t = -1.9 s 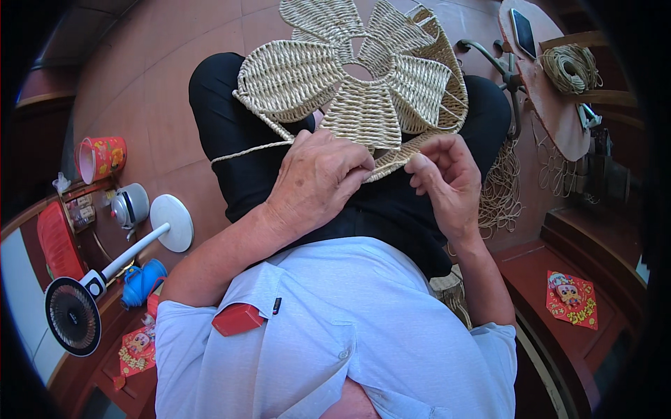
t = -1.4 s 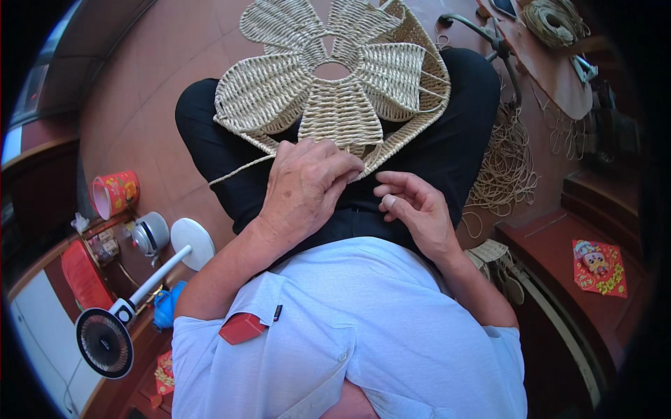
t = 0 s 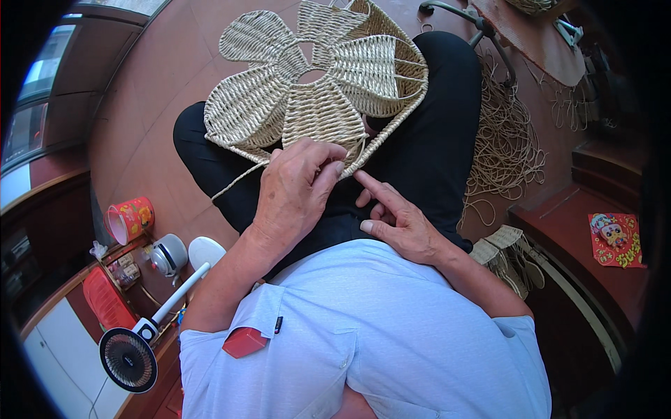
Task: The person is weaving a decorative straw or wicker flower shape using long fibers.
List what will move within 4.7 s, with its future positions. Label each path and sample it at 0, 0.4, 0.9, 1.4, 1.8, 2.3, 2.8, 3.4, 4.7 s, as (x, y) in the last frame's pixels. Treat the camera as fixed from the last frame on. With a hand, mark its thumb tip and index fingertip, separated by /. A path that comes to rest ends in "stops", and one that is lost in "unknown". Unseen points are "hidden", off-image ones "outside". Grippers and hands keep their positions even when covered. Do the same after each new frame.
woven straw flower basket: (315, 82) (313, 83) (315, 80) (316, 77) (317, 77) (315, 79) (311, 82) (304, 87) (303, 90)
left hand: (334, 165)/(339, 153) (333, 165)/(339, 152) (342, 164)/(343, 158) (343, 167)/(343, 161) (340, 170)/(345, 163) (339, 169)/(344, 158) (342, 167)/(344, 152) (329, 173)/(328, 160) (323, 173)/(328, 147)
right hand: (366, 227)/(355, 171) (364, 230)/(354, 171) (365, 228)/(356, 173) (373, 207)/(352, 174) (363, 174)/(354, 174) (364, 173)/(364, 177) (378, 173)/(372, 162) (366, 163)/(362, 158) (354, 178)/(350, 160)

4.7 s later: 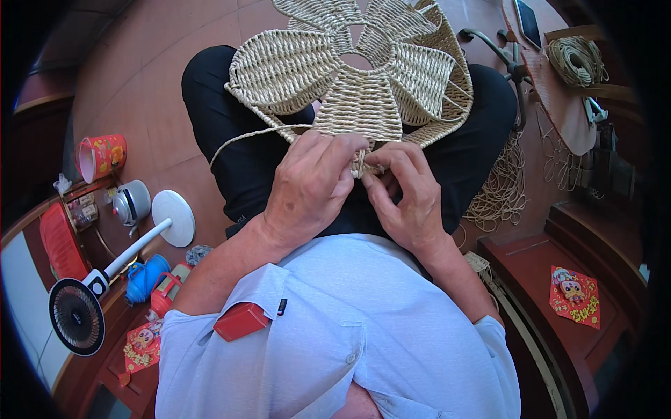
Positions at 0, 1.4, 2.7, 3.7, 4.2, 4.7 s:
straw weaving cord: (267, 130) (271, 127) (262, 130) (292, 170) (300, 172) (306, 186)
left hand: (343, 164)/(363, 142) (323, 191)/(343, 174) (326, 159)/(346, 131) (273, 182)/(262, 197) (272, 121)/(270, 154) (274, 139)/(266, 170)
right hand: (371, 178)/(375, 159) (378, 175)/(379, 164) (359, 186)/(342, 167) (352, 182)/(340, 159) (348, 182)/(341, 165) (344, 187)/(355, 167)

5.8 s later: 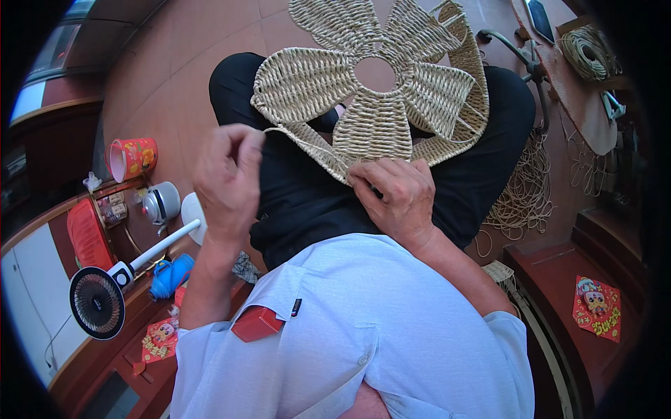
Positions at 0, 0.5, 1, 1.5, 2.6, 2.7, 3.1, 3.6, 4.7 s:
straw weaving cord: (281, 130) (272, 139) (276, 146) (279, 156) (200, 156) (174, 119) (272, 141) (262, 133) (276, 141)
left hand: (264, 137)/(260, 139) (337, 164)/(326, 156) (337, 169)/(332, 159) (337, 163)/(328, 155) (73, 178)/(70, 169) (127, 160)/(125, 150) (358, 180)/(353, 172) (352, 197)/(350, 194) (361, 192)/(356, 179)
right hand: (356, 178)/(359, 175) (357, 192)/(357, 177) (350, 193)/(356, 182) (352, 192)/(356, 181) (358, 173)/(368, 176) (361, 172)/(371, 174) (366, 168)/(375, 170) (369, 160)/(376, 168) (395, 186)/(399, 183)

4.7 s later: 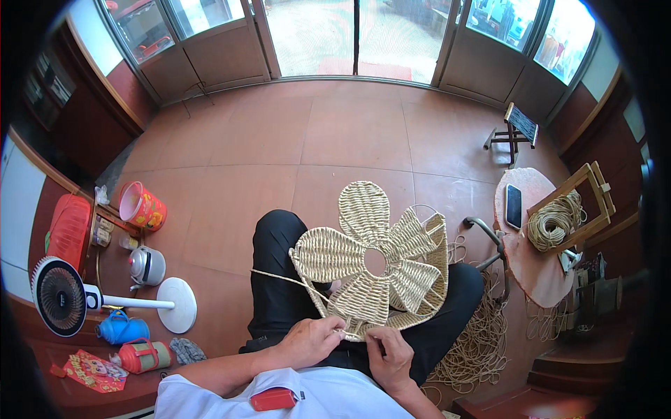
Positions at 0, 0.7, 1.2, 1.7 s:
left hand: (343, 336)/(340, 327) (350, 347)/(346, 325) (358, 349)/(352, 331) (352, 352)/(355, 334)
right hand: (370, 336)/(373, 334) (361, 334)/(362, 328) (361, 332)/(362, 327) (356, 329)/(368, 319)

